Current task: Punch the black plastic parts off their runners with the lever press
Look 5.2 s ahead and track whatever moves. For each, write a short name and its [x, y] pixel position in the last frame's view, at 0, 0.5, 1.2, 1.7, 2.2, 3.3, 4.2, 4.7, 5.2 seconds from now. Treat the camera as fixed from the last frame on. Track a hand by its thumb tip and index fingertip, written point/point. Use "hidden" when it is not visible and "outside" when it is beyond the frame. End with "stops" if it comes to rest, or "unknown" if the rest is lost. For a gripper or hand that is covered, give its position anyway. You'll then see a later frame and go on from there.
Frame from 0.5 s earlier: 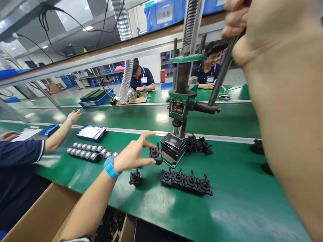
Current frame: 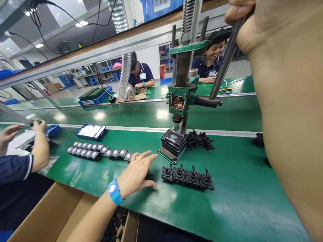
press lever with red knob: [228, 56] [230, 52] [208, 87] [227, 52] [226, 54] [235, 23] [229, 45] [228, 46] [220, 23]
black pump assembly: [150, 164] [145, 174] stops
black pump assembly: [168, 173] [166, 135] [161, 154] [158, 167] hidden [154, 175] stops
black pump assembly: [179, 175] [179, 175] [179, 175] [179, 175] [180, 174] hidden hidden [164, 176] [164, 176]
black pump assembly: [192, 177] [192, 177] [192, 177] [192, 177] [192, 177] [192, 177] [192, 177] [176, 129] [175, 129]
left hand: [155, 184]/[159, 157] [165, 144]/[163, 120] unknown

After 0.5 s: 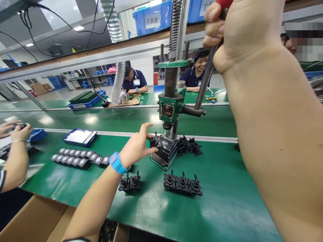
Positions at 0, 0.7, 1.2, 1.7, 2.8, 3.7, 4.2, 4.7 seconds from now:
press lever with red knob: [208, 71] [189, 102] [206, 71] [205, 72] [206, 52] [207, 65] [206, 65] [195, 52]
black pump assembly: [155, 143] [151, 161] [148, 175] hidden [144, 182] stops
black pump assembly: [170, 180] [170, 180] [170, 180] [170, 180] hidden hidden [154, 184] [154, 184]
black pump assembly: [182, 184] [182, 184] [182, 184] [182, 184] [182, 184] [181, 183] [166, 136] [164, 136]
right hand: outside [167, 87]/[175, 110] outside outside outside/[193, 22] outside outside outside/[193, 29]

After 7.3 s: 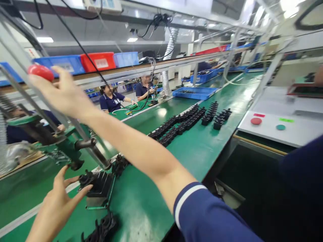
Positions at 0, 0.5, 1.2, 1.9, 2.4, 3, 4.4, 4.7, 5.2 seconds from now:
black pump assembly: outside outside outside [108, 228] [172, 158] [184, 142] hidden hidden hidden
black pump assembly: outside outside outside [117, 218] [177, 153] [189, 138] hidden hidden hidden
black pump assembly: outside outside outside [128, 206] [182, 150] [193, 135] hidden hidden hidden
black pump assembly: [95, 236] [95, 236] [94, 238] [139, 197] [187, 147] [198, 132] hidden hidden hidden
black pump assembly: [108, 225] [106, 225] [103, 225] [145, 189] [192, 142] [203, 128] hidden hidden hidden
black pump assembly: [87, 180] [121, 209] [113, 213] [152, 182] [197, 138] [208, 124] hidden hidden hidden
left hand: [90, 179]/[73, 164] [128, 222]/[119, 192] outside [118, 226]/[118, 212] [178, 160]/[173, 153] [189, 142]/[185, 136] outside outside outside
right hand: [13, 75]/[26, 70] [131, 207]/[128, 190] [115, 223]/[108, 205] [151, 192]/[146, 180] [194, 144]/[190, 139] [204, 127]/[206, 123] outside/[91, 230] outside outside/[47, 241]

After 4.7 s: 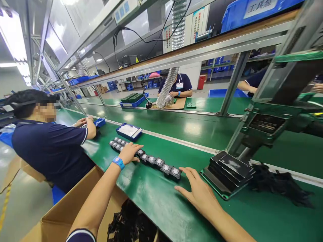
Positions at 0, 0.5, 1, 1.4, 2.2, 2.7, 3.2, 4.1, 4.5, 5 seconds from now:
row of pump bodies with white impellers: [155, 161] [162, 164] [221, 216] [252, 231] [270, 228] [255, 230] [254, 236] stops
black plastic cover with spouts: hidden hidden hidden hidden [302, 193] outside outside outside outside outside
black plastic cover with spouts: hidden hidden hidden hidden hidden [302, 206] [302, 206] [302, 206] [302, 206] outside
left hand: [139, 159]/[143, 146] [146, 162]/[150, 153] [183, 204]/[190, 193] outside/[256, 214] [214, 212]/[203, 186] [218, 225]/[208, 185] outside outside outside outside/[300, 229]
right hand: [177, 183]/[178, 168] [178, 176]/[177, 166] outside/[249, 222] outside/[300, 241] [297, 190]/[300, 179] outside outside outside outside outside

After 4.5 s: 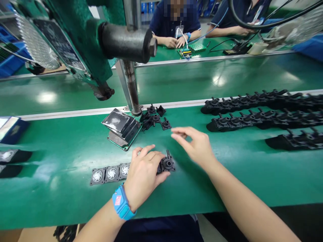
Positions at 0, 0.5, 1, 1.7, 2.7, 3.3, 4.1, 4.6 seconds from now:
black plastic cover with spouts: [166, 124] [165, 154] [150, 165] [153, 165] stops
black plastic cover with spouts: [161, 110] [161, 110] [161, 110] [161, 110] [161, 110] [161, 110] [160, 112] [111, 175]
left hand: [167, 170]/[166, 157] [148, 171]/[150, 148] [147, 170]/[144, 140] [150, 172]/[150, 158] [131, 173]/[129, 144] [135, 174]/[135, 151] [122, 178]/[120, 151] [121, 174]/[113, 144]
right hand: [171, 137]/[169, 131] [168, 151]/[167, 146] [154, 167]/[150, 168] [156, 141]/[155, 141] [146, 173]/[144, 173] [134, 170]/[130, 172] [162, 115]/[163, 112] [115, 175]/[111, 176]

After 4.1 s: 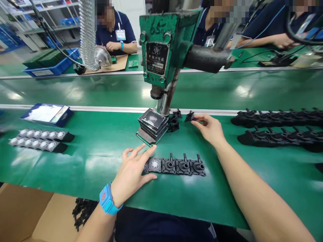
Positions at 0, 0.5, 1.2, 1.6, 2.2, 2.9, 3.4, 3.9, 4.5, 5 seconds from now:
black plastic cover with spouts: [190, 117] [151, 164] [151, 164] [152, 163] [153, 164] stops
black plastic cover with spouts: hidden hidden hidden hidden hidden [172, 122] [188, 140] [176, 159] [133, 163] [134, 164]
left hand: [152, 172]/[155, 146] [151, 167]/[152, 138] [150, 168]/[151, 137] [150, 168]/[151, 137] [151, 167]/[152, 137] [154, 172]/[155, 160] [142, 175]/[144, 151] [141, 171]/[140, 143] [140, 170]/[135, 138] [141, 170]/[137, 138]
right hand: [192, 120]/[193, 117] [156, 165]/[153, 165] [155, 163]/[153, 164] [155, 161]/[154, 164] [156, 161]/[154, 163] [173, 129]/[172, 123] [188, 147]/[186, 144] [180, 159]/[183, 145] [140, 164]/[128, 155] [142, 163]/[131, 156]

